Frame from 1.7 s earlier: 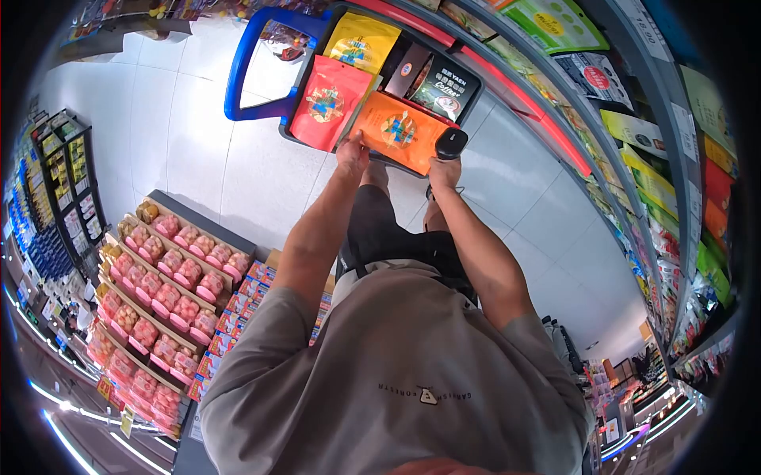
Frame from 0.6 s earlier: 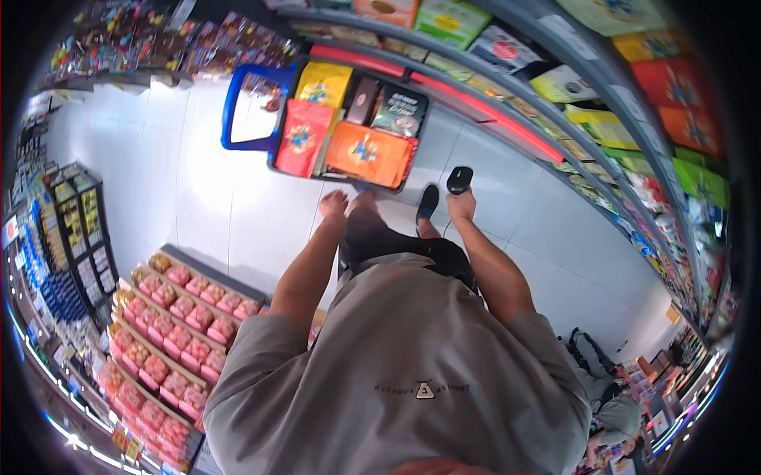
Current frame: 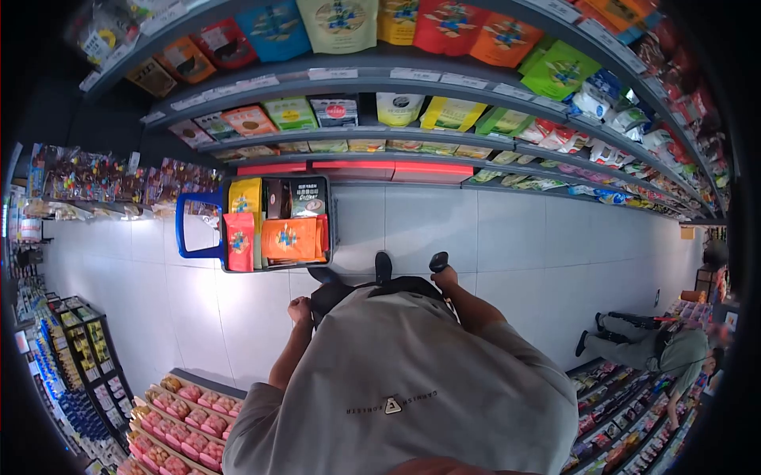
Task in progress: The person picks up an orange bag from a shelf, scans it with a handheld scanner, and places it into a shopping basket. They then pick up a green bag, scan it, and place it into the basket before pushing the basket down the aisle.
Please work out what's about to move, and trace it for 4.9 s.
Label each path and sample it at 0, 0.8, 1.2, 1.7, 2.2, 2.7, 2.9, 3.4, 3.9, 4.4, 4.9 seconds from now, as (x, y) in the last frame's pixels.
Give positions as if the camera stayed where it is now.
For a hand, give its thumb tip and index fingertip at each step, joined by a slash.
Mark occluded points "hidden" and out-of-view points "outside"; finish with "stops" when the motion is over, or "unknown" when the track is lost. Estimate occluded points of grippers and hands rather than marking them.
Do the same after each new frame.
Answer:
green tea pouch: (561, 70) (561, 70) (561, 70) (561, 70) (562, 76) (553, 73) (539, 75) (564, 158) (495, 217) (429, 226) (409, 235)
black handheld barcode scanner: (439, 262) (455, 285) (483, 275) (515, 248) (525, 250) (525, 243) (525, 241) (521, 238) (522, 186) (496, 192) (483, 204)
left hand: (303, 297)/(306, 300) (329, 285)/(330, 286) (394, 204)/(392, 200) (530, 81)/(518, 63) (545, 65)/(542, 63) (527, 60)/(527, 50) (516, 62)/(520, 57) (530, 155)/(533, 151) (474, 227)/(473, 224) (420, 253)/(421, 255) (400, 257)/(399, 256)
right hand: (432, 275)/(438, 270) (445, 295)/(453, 292) (472, 285)/(479, 282) (507, 259)/(511, 255) (516, 260)/(520, 258) unknown

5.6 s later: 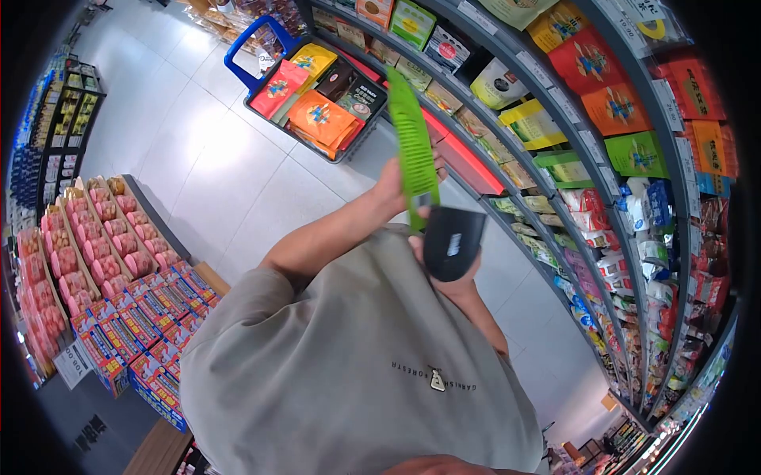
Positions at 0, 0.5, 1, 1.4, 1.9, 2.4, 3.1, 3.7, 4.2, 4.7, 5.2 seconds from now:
green tea pouch: (413, 145) (371, 156) (375, 163) (383, 172) (357, 153) (317, 149) (370, 168) (376, 139) (389, 114) (375, 102) (355, 90)
black handheld barcode scanner: (452, 242) (397, 250) (411, 255) (412, 266) (381, 263) (352, 250) (418, 196) (428, 135) (426, 104) (414, 97) (390, 84)
left hand: (422, 142)/(433, 145) (395, 136)/(417, 148) (397, 142)/(423, 154) (407, 152)/(434, 168) (384, 131)/(407, 147) (340, 127)/(361, 135) (358, 167)/(364, 168) (361, 147)/(365, 147) (381, 129)/(380, 130) (367, 112)/(366, 112) (349, 102)/(349, 102)
right hand: (419, 238)/(432, 215) (389, 252)/(390, 224) (399, 259)/(401, 235) (398, 274)/(403, 244) (371, 280)/(377, 251) (337, 271)/(349, 253) (386, 206)/(401, 199) (414, 154)/(418, 150) (425, 122)/(426, 118) (411, 110)/(413, 109) (386, 98)/(388, 96)

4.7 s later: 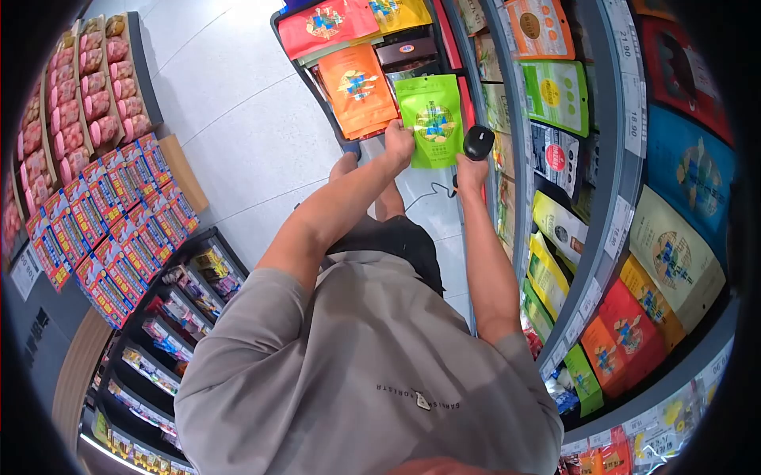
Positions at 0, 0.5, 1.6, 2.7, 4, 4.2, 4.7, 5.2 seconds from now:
green tea pouch: (432, 121) (421, 83) (426, 73) (428, 80) stops
black handheld barcode scanner: (478, 144) (466, 109) (451, 95) (456, 144) (340, 246) (320, 258) (286, 234) (268, 213)
left hand: (415, 126)/(414, 124) (404, 93)/(404, 91) (415, 99)/(405, 91) (331, 106)/(337, 94) outside outside outside outside
right hand: (463, 155)/(466, 155) (448, 121)/(452, 122) (434, 108)/(437, 108) (443, 154)/(449, 152) (327, 243)/(325, 248) (305, 254)/(304, 258) (274, 229)/(273, 232) (256, 203)/(254, 207)

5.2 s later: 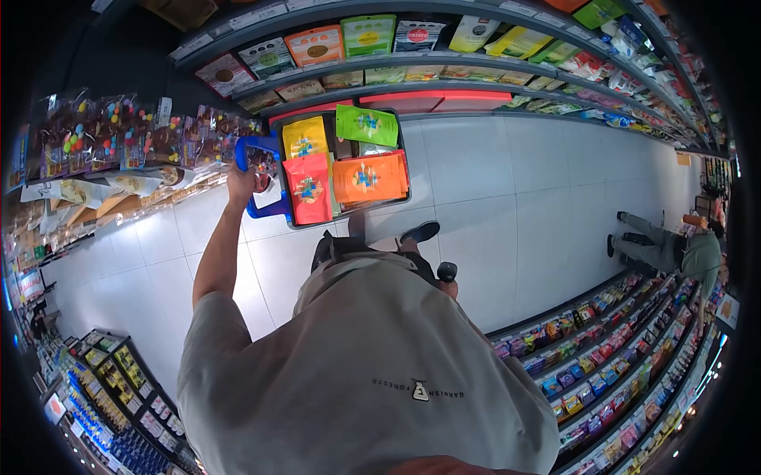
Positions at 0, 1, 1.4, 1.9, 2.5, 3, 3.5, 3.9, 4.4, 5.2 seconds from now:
black handheld barcode scanner: (447, 272) (454, 273) (458, 276) (469, 290) (485, 300) (484, 299) (527, 278) (571, 251) (567, 227) (588, 213)
shopping basket with blue handle: (341, 166) (416, 158) (449, 160) (484, 164) (508, 165) (534, 167) (541, 163) (545, 161) (547, 163) (555, 163)
left hand: (253, 167)/(249, 163) (342, 139)/(335, 140) (388, 135)/(383, 134) (442, 135)/(435, 133) (473, 132)/(471, 133) (506, 137)/(498, 137) (511, 143)/(505, 145) (516, 145)/(510, 146) (518, 147)/(509, 148) (537, 148)/(529, 149)
right hand: (436, 279)/(439, 283) (444, 279)/(447, 280) (446, 282)/(449, 284) (459, 291)/(459, 295) (476, 298)/(473, 303) (477, 300)/(475, 303) (519, 285)/(519, 288) (564, 256)/(565, 258) (563, 233)/(563, 235) (585, 222)/(585, 221)

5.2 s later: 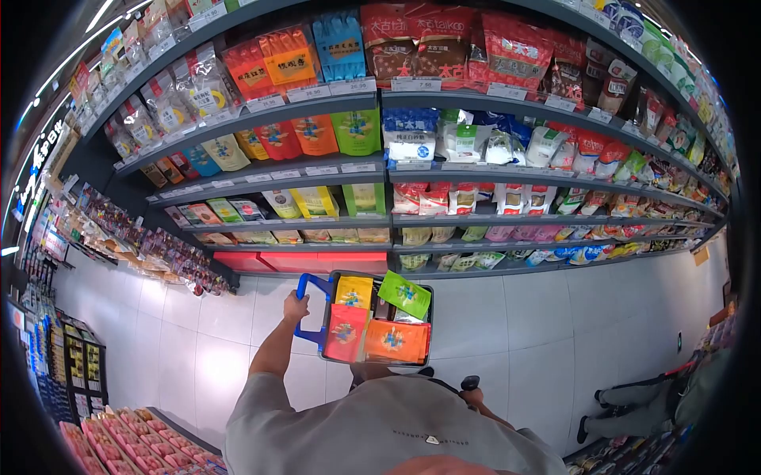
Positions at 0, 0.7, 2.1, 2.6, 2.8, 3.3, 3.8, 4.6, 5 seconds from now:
black handheld barcode scanner: (470, 384) (465, 382) (502, 382) (523, 383) (530, 384) (525, 385) stops
shopping basket with blue handle: (376, 318) (386, 320) (415, 320) (431, 319) (435, 319) (451, 317) stops
left hand: (307, 296)/(303, 297) (321, 299)/(317, 302) (344, 308)/(337, 314) (355, 310)/(345, 314) (361, 311)/(351, 316) (380, 313)/(368, 316) (381, 313)/(369, 316) (383, 310)/(380, 318) (386, 308)/(383, 319)
right hand: (459, 394)/(465, 393) (455, 394)/(462, 395) (493, 392)/(496, 393) (516, 394)/(518, 394) (522, 396)/(525, 396) (518, 396)/(523, 396) (509, 394)/(515, 394) (516, 385)/(519, 388) (515, 390)/(520, 391)

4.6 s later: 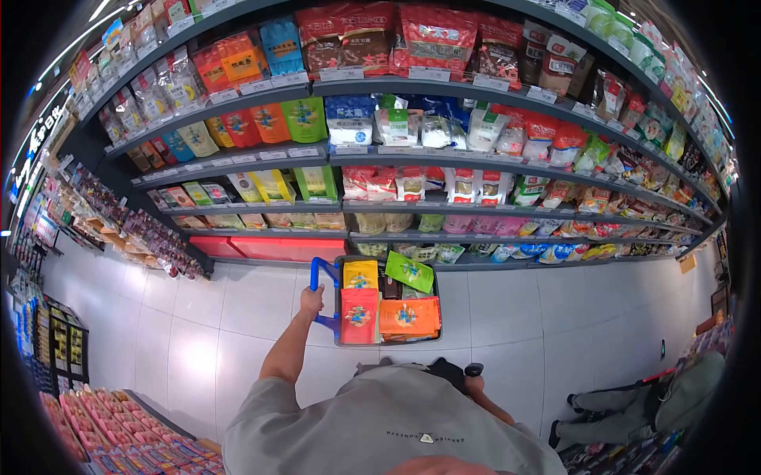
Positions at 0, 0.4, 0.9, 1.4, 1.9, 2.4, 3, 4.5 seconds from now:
black handheld barcode scanner: (473, 370) (474, 373) (484, 367) (493, 363) (495, 366) (504, 364) (524, 364) hidden
shopping basket with blue handle: (386, 300) (389, 299) (404, 297) (421, 296) (431, 295) (445, 295) (459, 294) (486, 252)
left hand: (323, 284)/(320, 293) (326, 283)/(323, 294) (337, 286)/(334, 296) (353, 288)/(347, 296) (366, 282)/(362, 292) (382, 279)/(378, 289) (398, 280)/(393, 291) (565, 302)/(569, 277)
right hand: (464, 375)/(469, 378) (464, 381)/(471, 383) (476, 374)/(482, 378) (486, 371)/(490, 373) (489, 374)/(492, 376) (499, 371)/(501, 373) (519, 372)/(521, 375) (506, 345)/(512, 346)

